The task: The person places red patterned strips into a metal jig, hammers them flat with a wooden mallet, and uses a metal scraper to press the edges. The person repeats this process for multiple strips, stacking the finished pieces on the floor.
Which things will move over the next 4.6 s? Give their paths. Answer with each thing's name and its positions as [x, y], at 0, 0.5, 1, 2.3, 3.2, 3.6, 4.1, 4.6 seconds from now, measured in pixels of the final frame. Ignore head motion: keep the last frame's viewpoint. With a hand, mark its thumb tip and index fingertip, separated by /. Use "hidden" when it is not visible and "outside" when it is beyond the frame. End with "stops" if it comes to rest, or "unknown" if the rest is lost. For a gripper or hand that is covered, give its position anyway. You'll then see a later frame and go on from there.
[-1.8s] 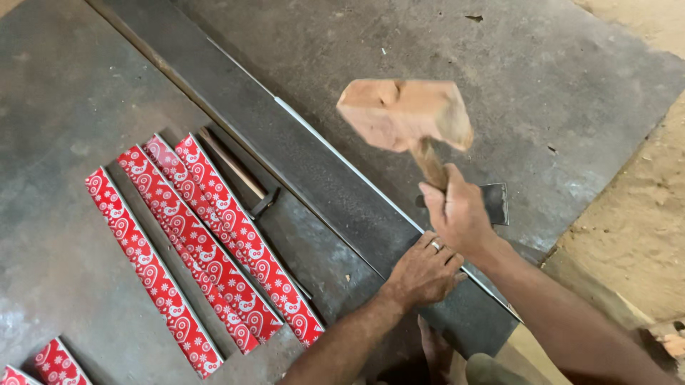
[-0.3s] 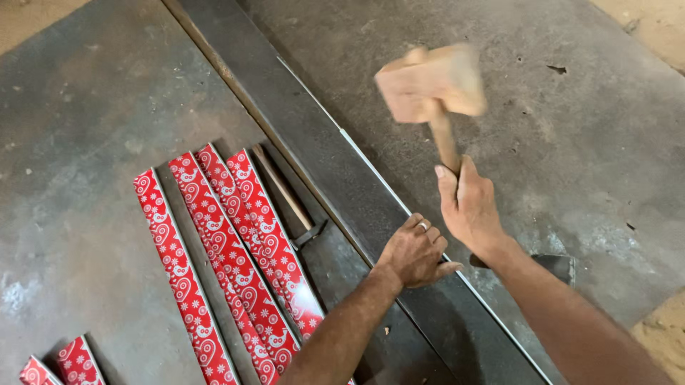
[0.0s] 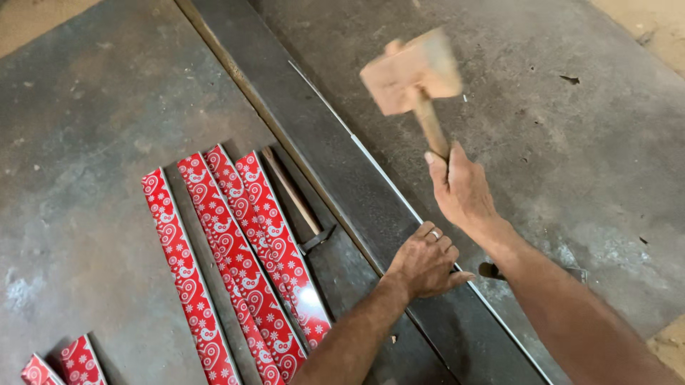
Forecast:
wooden mallet: [420, 98] [380, 116] [549, 258] [395, 147] [431, 176] [433, 212] [458, 263] [459, 260]
red patterned metal strip with wire: [444, 248] [446, 254] [466, 238] [434, 282] [442, 290] [444, 293] [427, 304] [439, 329]
left hand: [471, 281]/[439, 260] [472, 284]/[440, 256] [502, 259]/[474, 216] [391, 233]/[357, 174] [393, 231]/[358, 170] [390, 229]/[358, 171] [396, 274]/[373, 266] [403, 277]/[376, 258]
right hand: [426, 160]/[437, 162] [404, 153]/[422, 162] [528, 323]/[558, 322] [420, 189]/[424, 165] [449, 233]/[452, 202] [465, 273]/[466, 241] [483, 324]/[488, 296] [491, 324]/[492, 294]

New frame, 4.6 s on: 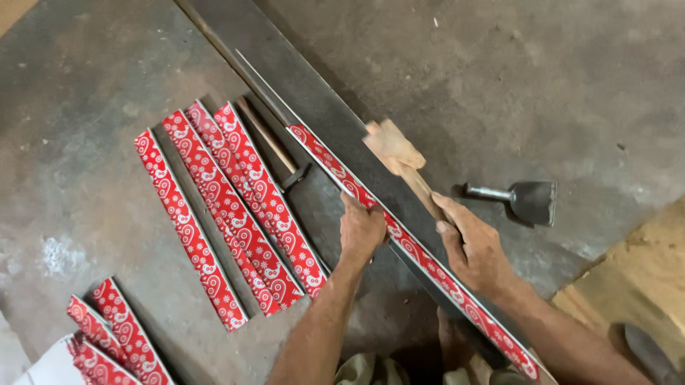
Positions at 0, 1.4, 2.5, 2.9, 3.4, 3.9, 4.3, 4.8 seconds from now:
wooden mallet: [408, 171] [341, 129] [394, 117] [531, 165] stops
wide metal scraper: [518, 199] [518, 199] [518, 199] [517, 197] [457, 132] [357, 133] [354, 133] [370, 141]
left hand: [374, 204]/[351, 190] [386, 205]/[359, 195] [373, 205]/[344, 192] [374, 203]/[350, 187] [381, 213]/[355, 193] [390, 218]/[358, 198] [388, 218]/[364, 202] [390, 213]/[363, 193]
right hand: [442, 227]/[439, 198] [380, 184]/[372, 156] [416, 158]/[418, 136] [463, 205]/[478, 180] [458, 106]/[469, 132] [332, 107]/[343, 125] [333, 116]/[346, 136] [347, 126]/[361, 143]

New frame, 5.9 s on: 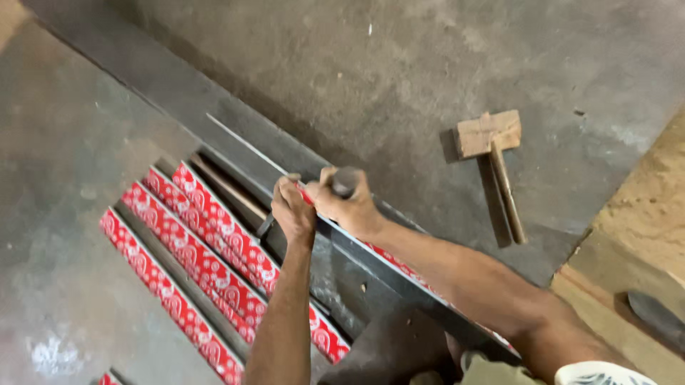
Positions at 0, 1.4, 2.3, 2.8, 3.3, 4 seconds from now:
red patterned metal strip with wire: [398, 264] [377, 250] [349, 228] [324, 211] [326, 214] [356, 217]
wide metal scraper: [340, 197] [401, 239] [436, 251] [474, 273] [483, 283] [595, 183]
left hand: [283, 179]/[296, 178] [296, 183]/[286, 178] [287, 180]/[263, 177] [257, 160]/[236, 155] [262, 163]/[219, 159] [297, 166]/[249, 122]
right hand: [312, 182]/[329, 193] [367, 234]/[388, 247] [404, 243]/[423, 252] [446, 272]/[463, 283] [465, 284]/[469, 286] [495, 193]/[514, 183]

